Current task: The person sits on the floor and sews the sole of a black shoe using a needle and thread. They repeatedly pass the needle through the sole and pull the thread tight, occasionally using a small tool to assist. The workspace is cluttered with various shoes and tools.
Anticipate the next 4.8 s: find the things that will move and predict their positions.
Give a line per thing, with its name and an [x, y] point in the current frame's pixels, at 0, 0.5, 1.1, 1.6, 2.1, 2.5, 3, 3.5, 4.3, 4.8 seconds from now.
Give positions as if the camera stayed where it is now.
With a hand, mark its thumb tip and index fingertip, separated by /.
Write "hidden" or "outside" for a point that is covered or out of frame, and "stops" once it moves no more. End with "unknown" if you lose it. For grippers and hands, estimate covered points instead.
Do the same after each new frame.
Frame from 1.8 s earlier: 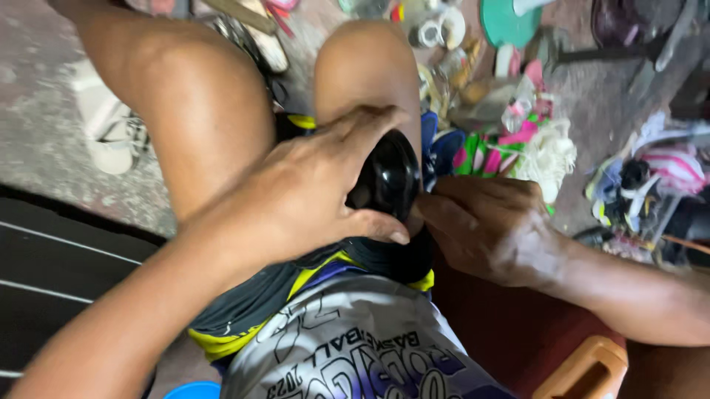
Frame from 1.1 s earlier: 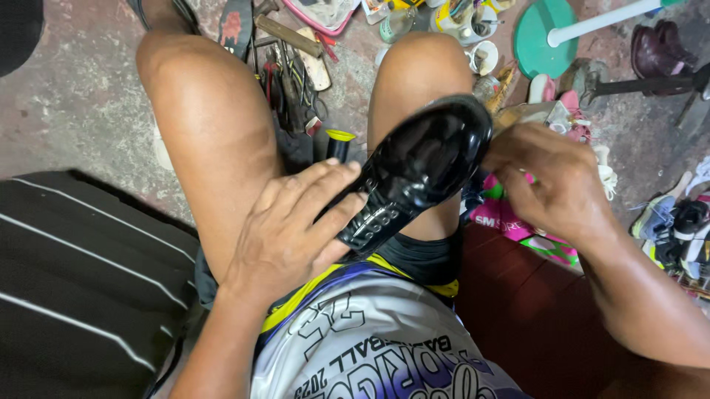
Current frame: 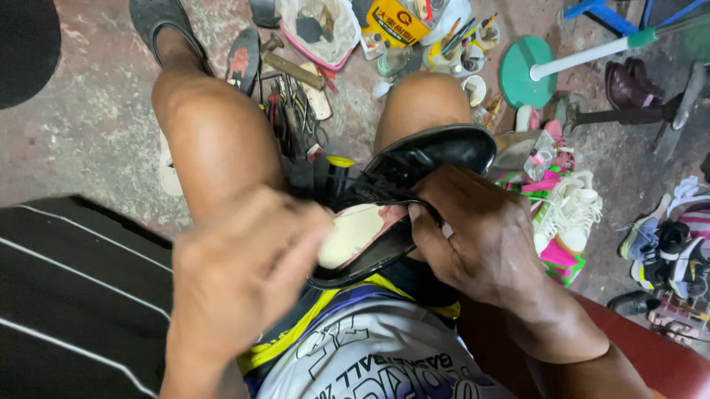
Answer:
glossy black lace-up shoe: [399, 194] [409, 189] [428, 189] [438, 189] [422, 197] [414, 215] [386, 224] [383, 223] [377, 218] [376, 225]
wooden-handled sewing awl: hidden hidden hidden hidden [510, 190] [510, 190] [490, 199] [475, 206] [468, 211] [463, 214]
left hand: [320, 229]/[319, 216] [345, 240]/[346, 228] [362, 244]/[352, 238] [366, 268]/[366, 262] [364, 254]/[361, 260] [356, 278]/[357, 264] [383, 248]/[391, 225] [372, 247]/[378, 220] [361, 251]/[375, 227] [360, 263]/[374, 233]
right hand: [417, 215]/[422, 200] [423, 208]/[431, 201] [409, 226]/[422, 222] [402, 236]/[418, 239] [390, 262]/[403, 256] [372, 279]/[376, 261] [495, 187]/[486, 163] [469, 210]/[462, 202] [470, 202]/[466, 196] [472, 210]/[469, 210]

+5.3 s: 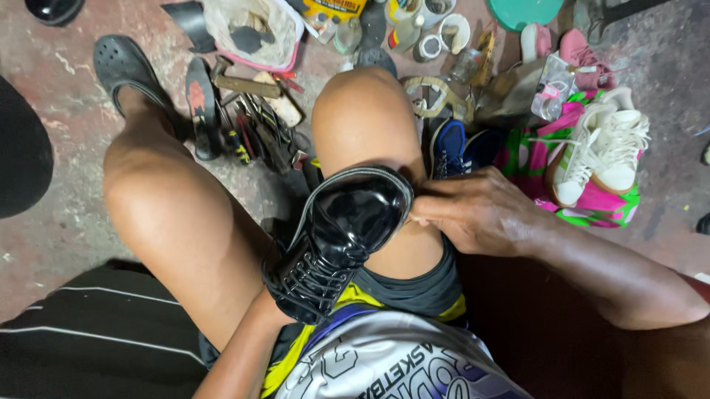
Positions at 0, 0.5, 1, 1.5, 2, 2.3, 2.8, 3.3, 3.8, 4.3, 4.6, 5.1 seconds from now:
glossy black lace-up shoe: [338, 244] [337, 239] [340, 239] [339, 241] [339, 248] [322, 246] [323, 256] [319, 253] [342, 294] [325, 269] [331, 289] [333, 271]
wooden-handled sewing awl: [422, 219] [418, 218] [414, 213] hidden hidden hidden [399, 194] [420, 173] [398, 172] [390, 168] [407, 196] [386, 221]
black sewing thread: hidden hidden hidden hidden hidden hidden [382, 208] [386, 213] [393, 219] [383, 217] [366, 233] [432, 195]
left hand: [336, 272]/[346, 245] [331, 263]/[347, 243] [340, 274]/[353, 248] [339, 276]/[349, 246] [340, 274]/[351, 248] [333, 275]/[344, 248] [341, 270]/[345, 241] [255, 332]/[249, 305] [359, 194]/[358, 172] [334, 188]/[329, 177] [335, 239]/[330, 231] [319, 246]/[317, 214]
right hand: [425, 220]/[423, 215] [424, 223]/[417, 216] [443, 217]/[410, 213] [440, 212]/[406, 211] [433, 218]/[399, 199] [398, 221]/[386, 201] [379, 228]/[425, 182] [396, 185]/[443, 170] [385, 195]/[412, 176] [399, 183]/[400, 183] [378, 222]/[357, 188] [374, 235]/[374, 229]

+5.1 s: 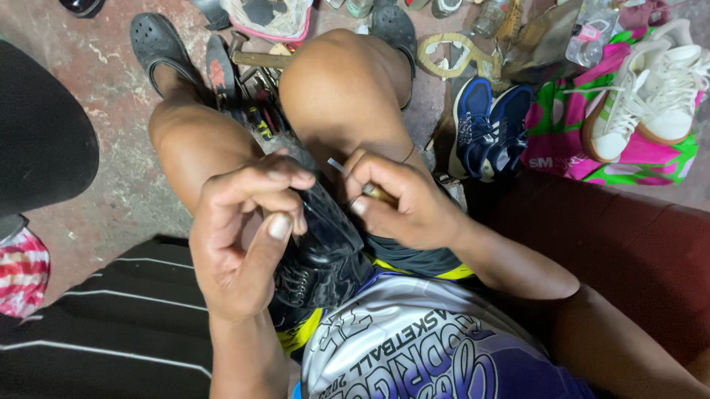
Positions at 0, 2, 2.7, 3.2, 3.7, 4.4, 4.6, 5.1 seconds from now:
glossy black lace-up shoe: [322, 244] [332, 257] [314, 207] [338, 194] [341, 210] [326, 211] [330, 214] [316, 224]
wooden-handled sewing awl: [371, 188] hidden [328, 133] [336, 134] [365, 156] [354, 155] [354, 160] [352, 168]
black sewing thread: [408, 155] [347, 184] hidden hidden hidden hidden hidden hidden
left hand: [284, 216]/[275, 184] [366, 190]/[280, 84] [199, 332]/[202, 332] [308, 284]/[299, 284] [277, 328]/[280, 359] [306, 298]/[304, 311] [297, 312]/[293, 338] [284, 302]/[283, 314]

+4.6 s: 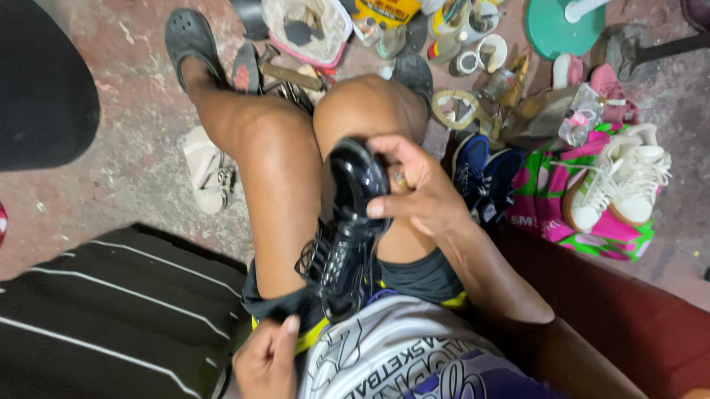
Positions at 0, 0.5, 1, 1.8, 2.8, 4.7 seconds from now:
glossy black lace-up shoe: [349, 227] [341, 231] [320, 234] [313, 238] [347, 218] [341, 240]
wooden-handled sewing awl: [399, 181] [401, 186] [441, 185] [410, 165] [466, 140] hidden
black sewing thread: hidden hidden [368, 167] [371, 174] [392, 165] hidden
left hand: [296, 318]/[286, 344] [289, 304]/[285, 316] [284, 307]/[291, 325] [282, 308]/[279, 324] [363, 223]/[308, 112] [338, 261]/[308, 138]
right hand: [371, 212]/[365, 149] [372, 208]/[364, 143] [408, 233]/[394, 140] [370, 195]/[367, 157] [432, 143]/[437, 144] unknown

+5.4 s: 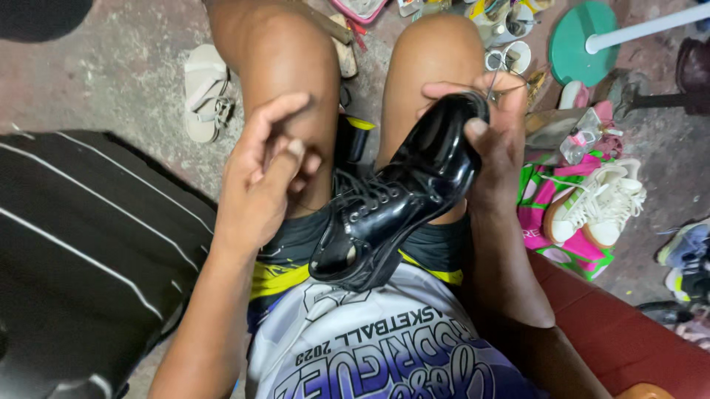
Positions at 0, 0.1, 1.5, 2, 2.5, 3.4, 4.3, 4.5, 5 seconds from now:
glossy black lace-up shoe: [402, 191] [402, 189] [408, 188] [407, 189] [397, 173] [371, 184] [399, 168] [412, 172] [422, 172]
wooden-handled sewing awl: [491, 94] [485, 88] [501, 91] [499, 95] [457, 81] [482, 199] [434, 166] [450, 166] [456, 173]
black sewing thread: [505, 83] [300, 203] [303, 216] [278, 216] [482, 52] [447, 140] [499, 104] stops
left hand: [304, 150]/[308, 101] [283, 175]/[295, 127] [310, 220]/[297, 224] [212, 209]/[176, 182] [439, 213]/[414, 42] [335, 207]/[388, 74] [407, 205]/[405, 63] [416, 181]/[431, 83] [443, 185]/[448, 91]
right hand: [471, 122]/[477, 82] [478, 119]/[476, 76] [496, 122]/[467, 89] [492, 122]/[464, 90] [459, 105]/[445, 79] [450, 185]/[442, 164] [456, 204]/[446, 162] [480, 200]/[466, 167] [491, 212]/[475, 177]

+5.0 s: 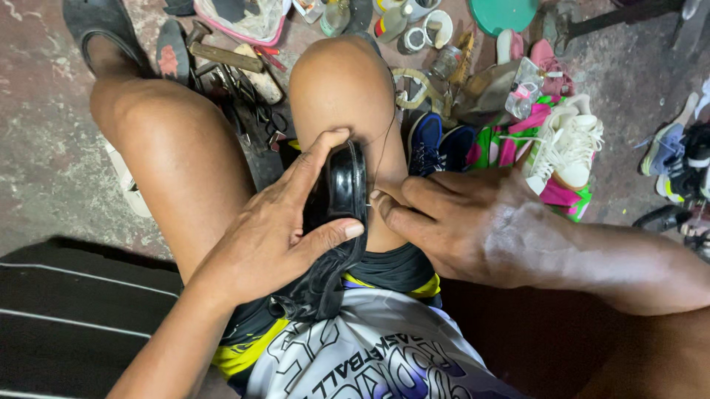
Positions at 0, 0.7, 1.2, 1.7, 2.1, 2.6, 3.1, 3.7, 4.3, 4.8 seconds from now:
glossy black lace-up shoe: [333, 222] [355, 225] [372, 213] [361, 232] [372, 220] [386, 202] [284, 262] [284, 266] [301, 247] [300, 243]
wooden-handled sewing awl: [375, 204] [465, 195] [479, 175] [479, 196] [481, 178] [459, 172] hidden hidden hidden hidden
black sewing thread: [388, 133] [196, 263] [213, 351] [208, 335] [205, 324] [189, 343] outside [178, 366] [191, 324] [254, 301]
left hand: [358, 228]/[334, 127] [227, 269]/[200, 197] [199, 364]/[209, 359] [302, 305]/[306, 296] [148, 354]/[163, 350] [148, 390]/[152, 386] outside [159, 376]/[161, 379] [227, 329]/[195, 295] [244, 315]/[240, 312]
right hand: [423, 232]/[393, 205] [445, 201]/[435, 184] [475, 181]/[460, 171] [459, 202]/[442, 192] [464, 189]/[453, 182] [470, 175]/[460, 169] [317, 347]/[289, 314] [267, 318]/[237, 317] [259, 311]/[259, 309] [279, 314]/[257, 282]

